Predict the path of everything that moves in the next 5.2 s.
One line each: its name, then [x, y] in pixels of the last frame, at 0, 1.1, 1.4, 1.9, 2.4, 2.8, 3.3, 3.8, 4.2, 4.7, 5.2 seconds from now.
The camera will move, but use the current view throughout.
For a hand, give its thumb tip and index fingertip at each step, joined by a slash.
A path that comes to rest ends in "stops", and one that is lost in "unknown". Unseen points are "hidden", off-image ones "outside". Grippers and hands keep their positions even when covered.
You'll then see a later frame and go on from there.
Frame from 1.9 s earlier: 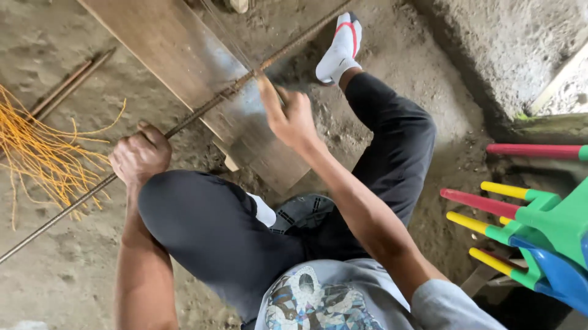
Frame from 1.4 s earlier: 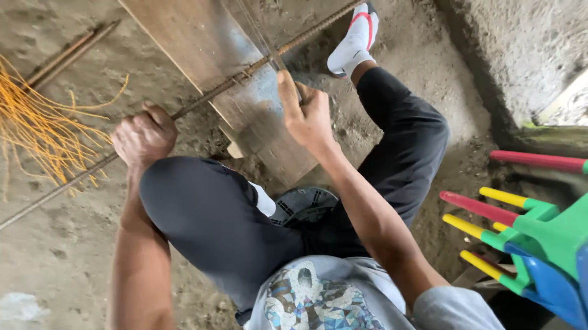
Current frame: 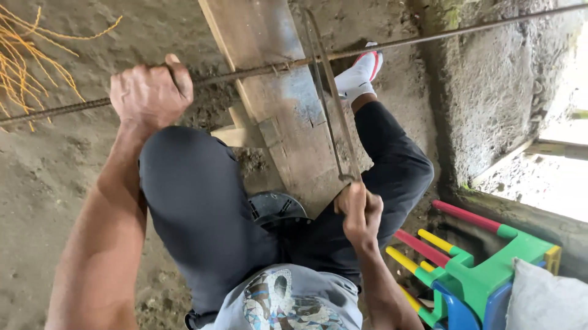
metal-framed hacksaw: [329, 103] [324, 81] [336, 19] [340, 46] [339, 80] [334, 65] [322, 67] [325, 46] [318, 25] [324, 42] [335, 10]
left hand: [169, 56]/[159, 78] [171, 55]/[165, 79] [189, 70]/[184, 76] [196, 72]/[176, 84] [168, 57]/[158, 80] [167, 59]/[161, 69] [168, 58]/[160, 71] [170, 57]/[157, 74] [170, 58]/[161, 76] [178, 60]/[168, 85] [210, 72]/[183, 90]
right hand: [351, 181]/[336, 181] [344, 157]/[343, 177] [347, 94]/[339, 137] [351, 119]/[341, 159] [354, 154]/[351, 188] [349, 144]/[343, 181] [341, 133]/[336, 165] [340, 115]/[338, 150] [336, 80]/[330, 111] [350, 115]/[339, 145] [349, 95]/[354, 67]

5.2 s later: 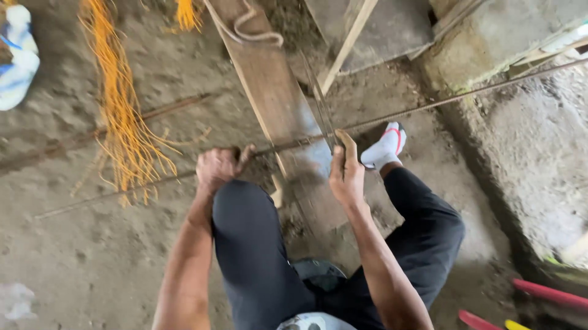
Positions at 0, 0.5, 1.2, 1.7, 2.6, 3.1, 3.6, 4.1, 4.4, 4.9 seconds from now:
metal-framed hacksaw: [320, 101] [334, 143] [324, 94] [314, 101] [322, 141] [326, 156] [327, 157] [324, 134] [312, 101] [322, 124]
left hand: [251, 147]/[235, 162] [259, 155]/[232, 165] [254, 150]/[236, 158] [252, 156]/[233, 162] [256, 160]/[232, 164] stops
right hand: [339, 149]/[339, 131] [353, 191]/[355, 169] [340, 148]/[338, 126] [332, 154]/[330, 135] [344, 191]/[342, 170] [351, 208]/[350, 187] [350, 209]/[348, 186] [345, 186]/[343, 163] [332, 152]/[332, 131] [344, 172]/[343, 152]

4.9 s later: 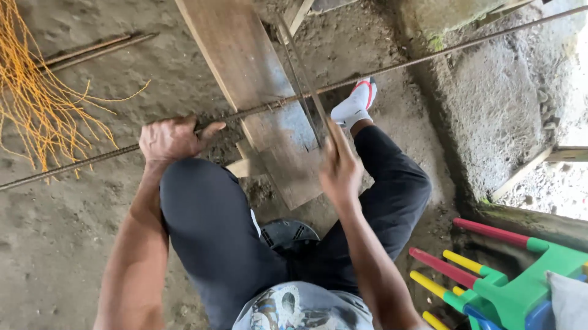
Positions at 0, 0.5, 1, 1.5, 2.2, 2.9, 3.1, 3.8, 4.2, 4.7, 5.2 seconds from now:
metal-framed hacksaw: [304, 86] [311, 122] [315, 129] [312, 128] [310, 109] [296, 48] [307, 103] [317, 128] [304, 72] [301, 54] [303, 57]
right hand: [331, 146]/[329, 122] [338, 180]/[338, 156] [341, 192]/[342, 167] [341, 188]/[340, 163] [335, 167]/[334, 143] [315, 107]/[315, 82] [331, 166]/[331, 140] [343, 196]/[341, 173] [323, 136]/[324, 112] [318, 118]/[321, 91] [318, 110]/[318, 84]

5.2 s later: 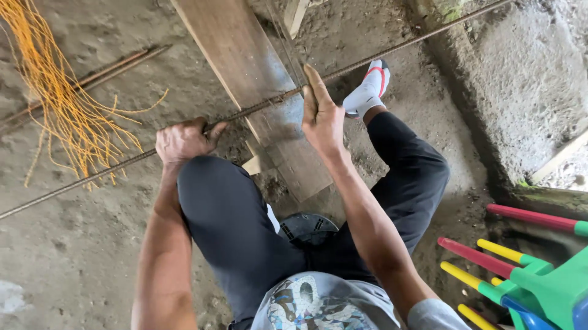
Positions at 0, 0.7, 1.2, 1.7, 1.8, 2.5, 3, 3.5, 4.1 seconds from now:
metal-framed hacksaw: [288, 46] [299, 72] [285, 50] [313, 119] [310, 109] [291, 63] [306, 95] [286, 50] [290, 64]
right hand: [310, 97]/[307, 71] [322, 134]/[323, 109] [309, 102]/[306, 78] [342, 179]/[341, 155] [340, 170]/[339, 147] [319, 121]/[317, 96] [332, 157]/[331, 131] [311, 111]/[307, 86] [314, 123]/[315, 100]

